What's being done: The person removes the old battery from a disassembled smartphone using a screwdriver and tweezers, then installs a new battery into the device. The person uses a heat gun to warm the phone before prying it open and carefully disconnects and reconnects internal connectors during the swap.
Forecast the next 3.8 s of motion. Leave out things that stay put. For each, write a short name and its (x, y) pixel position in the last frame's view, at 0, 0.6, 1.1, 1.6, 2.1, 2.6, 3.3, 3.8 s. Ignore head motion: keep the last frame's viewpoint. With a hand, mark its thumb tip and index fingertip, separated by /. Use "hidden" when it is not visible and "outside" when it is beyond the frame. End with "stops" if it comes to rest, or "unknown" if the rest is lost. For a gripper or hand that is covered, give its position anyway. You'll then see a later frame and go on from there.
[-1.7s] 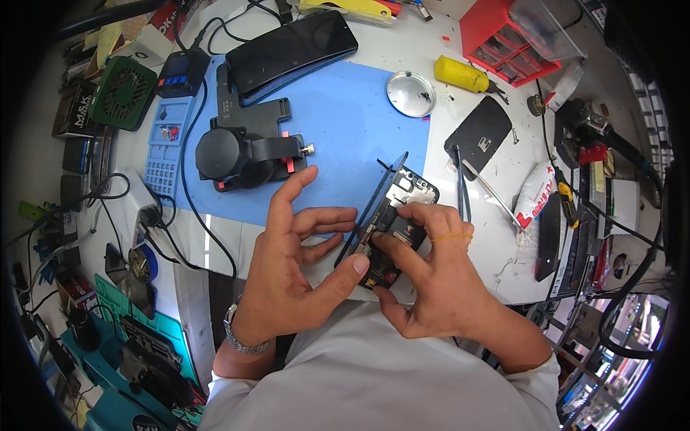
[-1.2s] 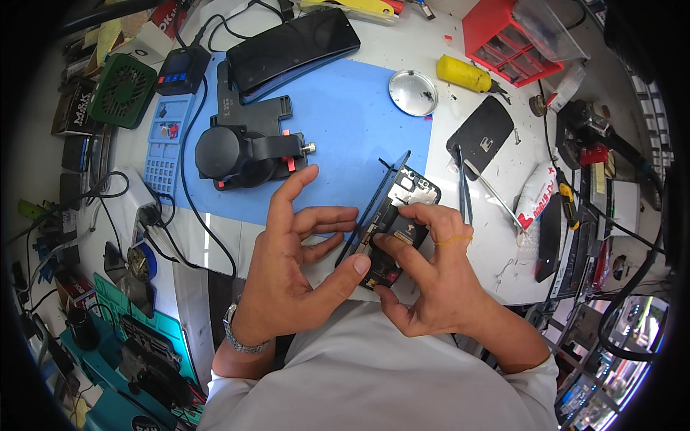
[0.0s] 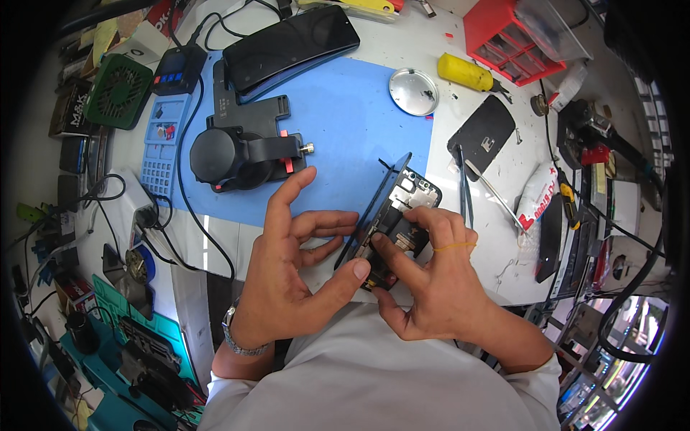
right hand: (388, 294)/(378, 240) (371, 296)/(373, 242) (371, 293)/(375, 240) (381, 297)/(384, 241) (378, 298)/(387, 240) (384, 293)/(393, 235) (389, 289)/(385, 241) (386, 288)/(392, 234)

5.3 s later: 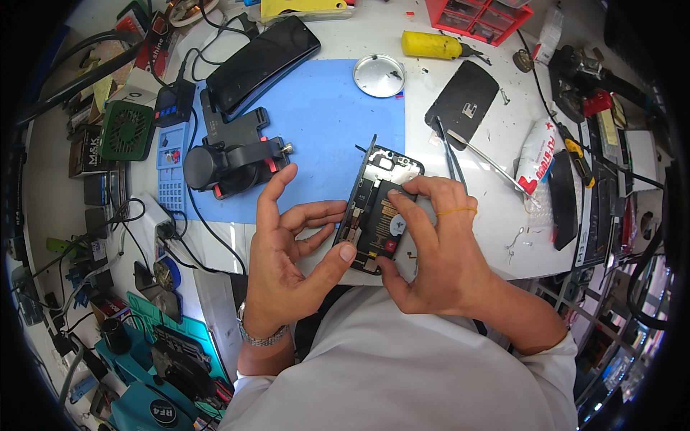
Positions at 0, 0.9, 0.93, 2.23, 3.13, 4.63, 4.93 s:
right hand: (396, 260)/(396, 198) (399, 263)/(392, 194) (399, 263)/(392, 194) (394, 262)/(390, 199) (393, 264)/(380, 208) (397, 241)/(375, 227) (394, 237)/(372, 226)

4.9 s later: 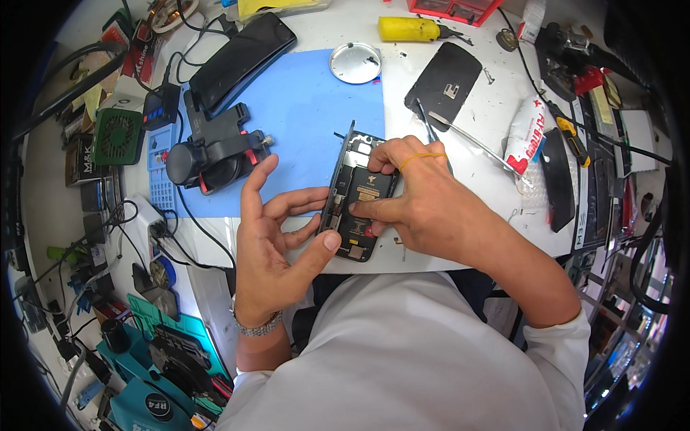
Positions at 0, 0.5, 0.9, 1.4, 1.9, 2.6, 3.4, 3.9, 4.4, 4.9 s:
left hand: (335, 233)/(274, 160) (332, 233)/(272, 164) (329, 227)/(274, 160) (330, 228)/(276, 159) (332, 227)/(276, 159) (330, 228)/(271, 157) (331, 232)/(273, 160) (337, 231)/(277, 163) (348, 228)/(286, 164) (338, 222)/(283, 167)
right hand: (380, 224)/(356, 213) (394, 241)/(394, 218) (387, 240)/(382, 224) (391, 232)/(375, 229) (392, 225)/(374, 229) (383, 230)/(368, 233) (374, 257)/(362, 231) (365, 257)/(356, 218) (417, 211)/(408, 187) (401, 242)/(379, 235)

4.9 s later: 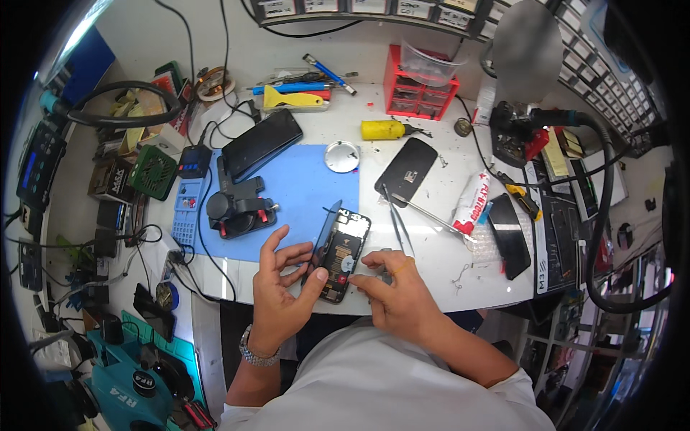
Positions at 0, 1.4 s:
opened smartphone with raised screen: (339, 254) (319, 249)
left hand: (320, 271)/(284, 228) (293, 263)/(263, 224)
right hand: (370, 292)/(351, 282) (442, 266)/(443, 254)

